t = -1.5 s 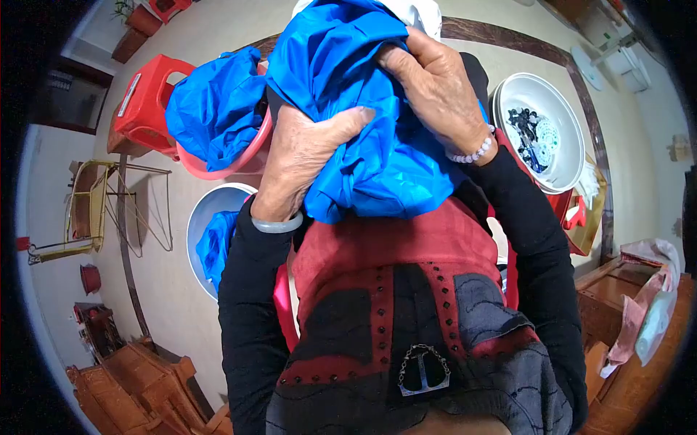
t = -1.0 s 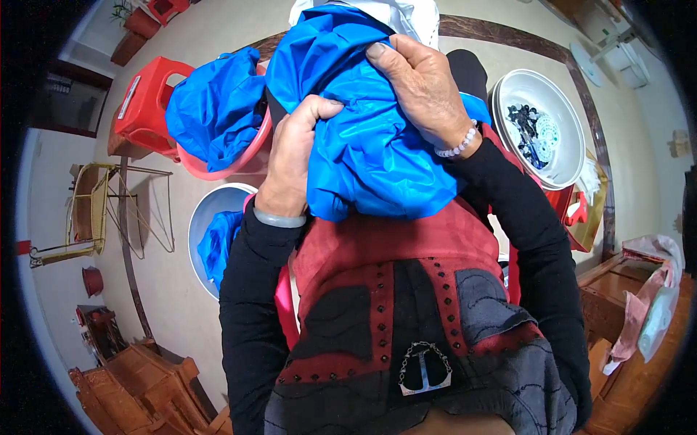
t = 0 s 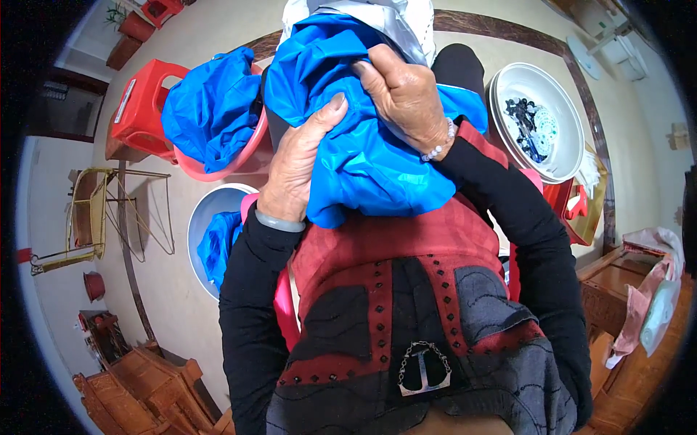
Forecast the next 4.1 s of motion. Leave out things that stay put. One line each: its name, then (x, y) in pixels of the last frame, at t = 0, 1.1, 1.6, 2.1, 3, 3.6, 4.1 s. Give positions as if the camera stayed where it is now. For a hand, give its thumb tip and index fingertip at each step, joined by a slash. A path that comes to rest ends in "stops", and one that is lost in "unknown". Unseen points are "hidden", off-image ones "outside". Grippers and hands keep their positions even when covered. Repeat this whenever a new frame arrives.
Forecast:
blue umbrella with silver lining: (357, 122) (373, 129) (368, 125) (368, 126) (367, 119) (372, 117) (379, 119)
small black plastic ring: hidden hidden hidden (529, 127) (382, 105) (384, 125) (379, 126)
left hand: (340, 99)/(352, 86) (335, 117)/(351, 110) (347, 120)/(348, 115) (366, 127)/(361, 117) (366, 106)/(378, 104) (378, 128)/(372, 102) (385, 135)/(367, 95)
right hand: (355, 67)/(369, 70) (504, 86)/(505, 85) (514, 142)/(511, 142) (528, 122)/(526, 127) (401, 114)/(394, 98) (406, 145)/(393, 131) (403, 136)/(394, 126)

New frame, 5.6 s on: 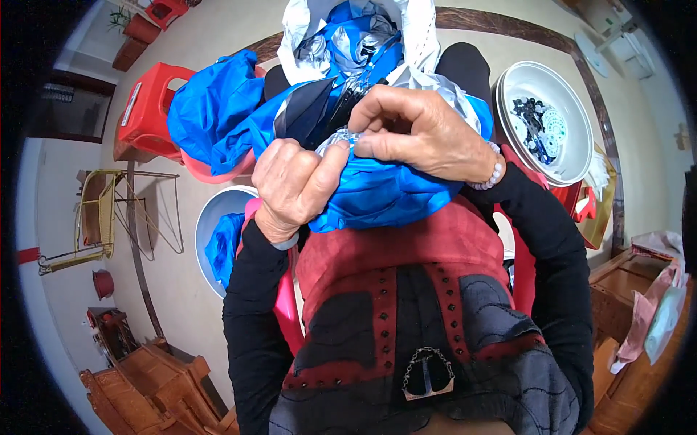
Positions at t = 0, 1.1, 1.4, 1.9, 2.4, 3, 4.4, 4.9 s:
blue umbrella with silver lining: (357, 147) (366, 149) (371, 152) (371, 152) (369, 153) (368, 151) (409, 151) (407, 151)
small black plastic ring: (353, 141) hidden hidden (363, 152) (366, 155) (362, 151) hidden hidden
left hand: (334, 161)/(346, 143) (351, 166)/(363, 153) (358, 170)/(369, 163) (357, 176)/(368, 164) (355, 172)/(365, 161) (358, 169)/(361, 156) (389, 192)/(397, 172) (385, 189)/(395, 170)
right hand: (360, 145)/(354, 131) (361, 142)/(370, 145) (360, 141)/(367, 148) (354, 141)/(365, 150) (356, 140)/(366, 152) (363, 139)/(367, 148) (550, 127)/(552, 128) (545, 133)/(551, 131)

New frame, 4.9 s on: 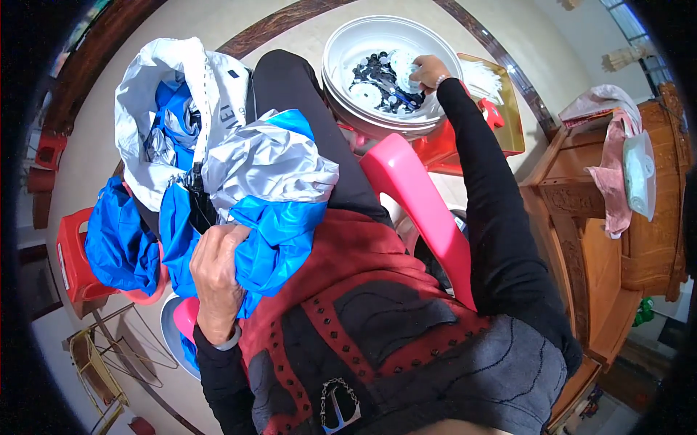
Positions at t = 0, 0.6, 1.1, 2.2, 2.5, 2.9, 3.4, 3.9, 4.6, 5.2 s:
blue umbrella with silver lining: (248, 204) (246, 218) (213, 250) (210, 255) (215, 252) (218, 253) (219, 247) (221, 249) (226, 246) (222, 241)
white scalloped disc with green print: (405, 67) (290, 65) (174, 206) (207, 235) (208, 236) (207, 240) (219, 236) (216, 242) (222, 242) (215, 233)
left hand: (252, 248)/(245, 230) (252, 245)/(255, 229) (229, 242)/(220, 226) (211, 243)/(153, 255) (214, 244)/(166, 248) (219, 250)/(191, 251) (226, 256)/(214, 251) (227, 256)/(215, 254) (231, 261)/(222, 254) (207, 248)/(193, 235)
right hand: (411, 77)/(417, 71) (299, 49)/(294, 58) (178, 201)/(172, 199) (213, 233)/(206, 237) (215, 226)/(202, 238) (224, 220)/(203, 247) (202, 236)/(208, 231) (204, 241)/(214, 231) (208, 231)/(205, 220) (219, 221)/(212, 216)

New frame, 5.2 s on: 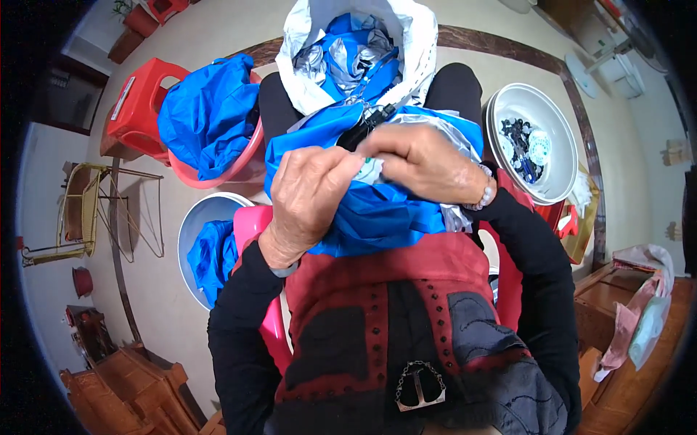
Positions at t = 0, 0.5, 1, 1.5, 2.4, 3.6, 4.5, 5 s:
blue umbrella with silver lining: (370, 179) (373, 180) (352, 189) (354, 165) (374, 150) (413, 127) (390, 148) (395, 151)
white scalloped disc with green print: (366, 169) (414, 194) (466, 256) (432, 209) hidden hidden hidden hidden
left hand: (347, 175)/(358, 155) (389, 205)/(405, 182) (446, 258)/(463, 244) (414, 226)/(433, 208) (376, 194)/(375, 179) (418, 195)/(417, 191) (385, 212)/(389, 197) (386, 208)/(391, 189)
right hand: (377, 162)/(370, 153) (399, 116)/(406, 115) (328, 101)/(334, 106) (332, 76)/(330, 86) (410, 47)/(394, 82) (563, 21)/(544, 32) (492, 3)/(477, 20) (500, 9)/(486, 25)

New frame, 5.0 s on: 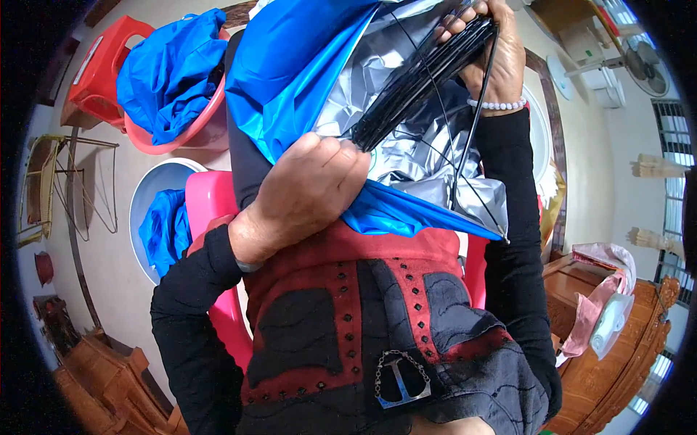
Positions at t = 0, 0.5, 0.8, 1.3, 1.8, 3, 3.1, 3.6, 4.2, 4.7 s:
blue umbrella with silver lining: (368, 117) (377, 125) (376, 127) (375, 130) (373, 131) (318, 121) (322, 120) (301, 139) (319, 123) (298, 115)
white scalloped disc with green print: hidden (382, 170) (381, 178) (385, 180) (381, 193) hidden hidden hidden hidden hidden
left hand: (351, 179)/(359, 159) (362, 187)/(369, 171) (356, 192)/(370, 178) (361, 191)/(363, 186) (350, 204)/(362, 196) (334, 194)/(350, 188) (333, 199)/(349, 185) (302, 162)/(287, 103) (312, 119)/(303, 69) (298, 108)/(286, 66)
right hand: outside/(487, 7) (528, 4)/(509, 15) (529, 4)/(511, 17) (520, 3)/(502, 17) (466, 19)/(454, 35) (310, 37)/(304, 43) (284, 58)/(285, 60) (312, 124)/(302, 116) (408, 398)/(368, 365) (410, 111)/(399, 67)

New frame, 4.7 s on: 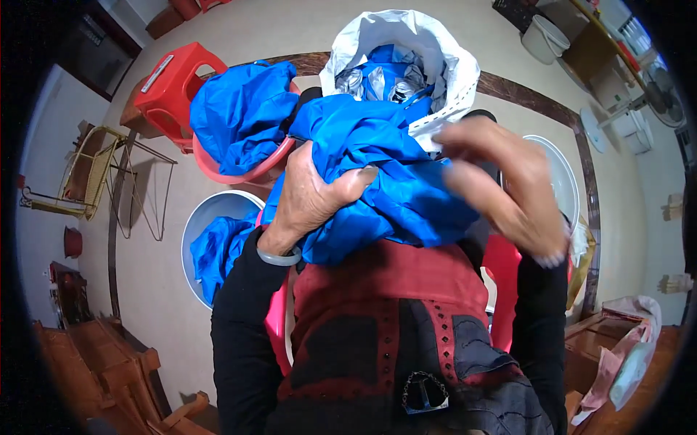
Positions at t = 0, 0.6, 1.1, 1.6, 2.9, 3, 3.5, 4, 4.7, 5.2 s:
blue umbrella with silver lining: (370, 176) (375, 175) (374, 183) (372, 184) (394, 200) (381, 190) (324, 155) (282, 126) (264, 110) (284, 121)
left hand: (372, 171)/(363, 135) (380, 172)/(358, 145) (370, 167)/(335, 157) (379, 168)/(349, 146) (400, 161)/(387, 97) (378, 146)/(371, 108) (316, 83)/(312, 66) (294, 76)/(293, 65) (265, 53)/(265, 50) (309, 80)/(310, 71)
right hand: (454, 183)/(448, 151) (390, 87)/(393, 74) (417, 110)/(421, 87) (393, 173)/(383, 155) (373, 153)/(357, 137) (369, 141)/(357, 127) (344, 40)/(348, 35) (308, 3)/(307, 0) (298, 1)/outside (284, 38)/(289, 27)

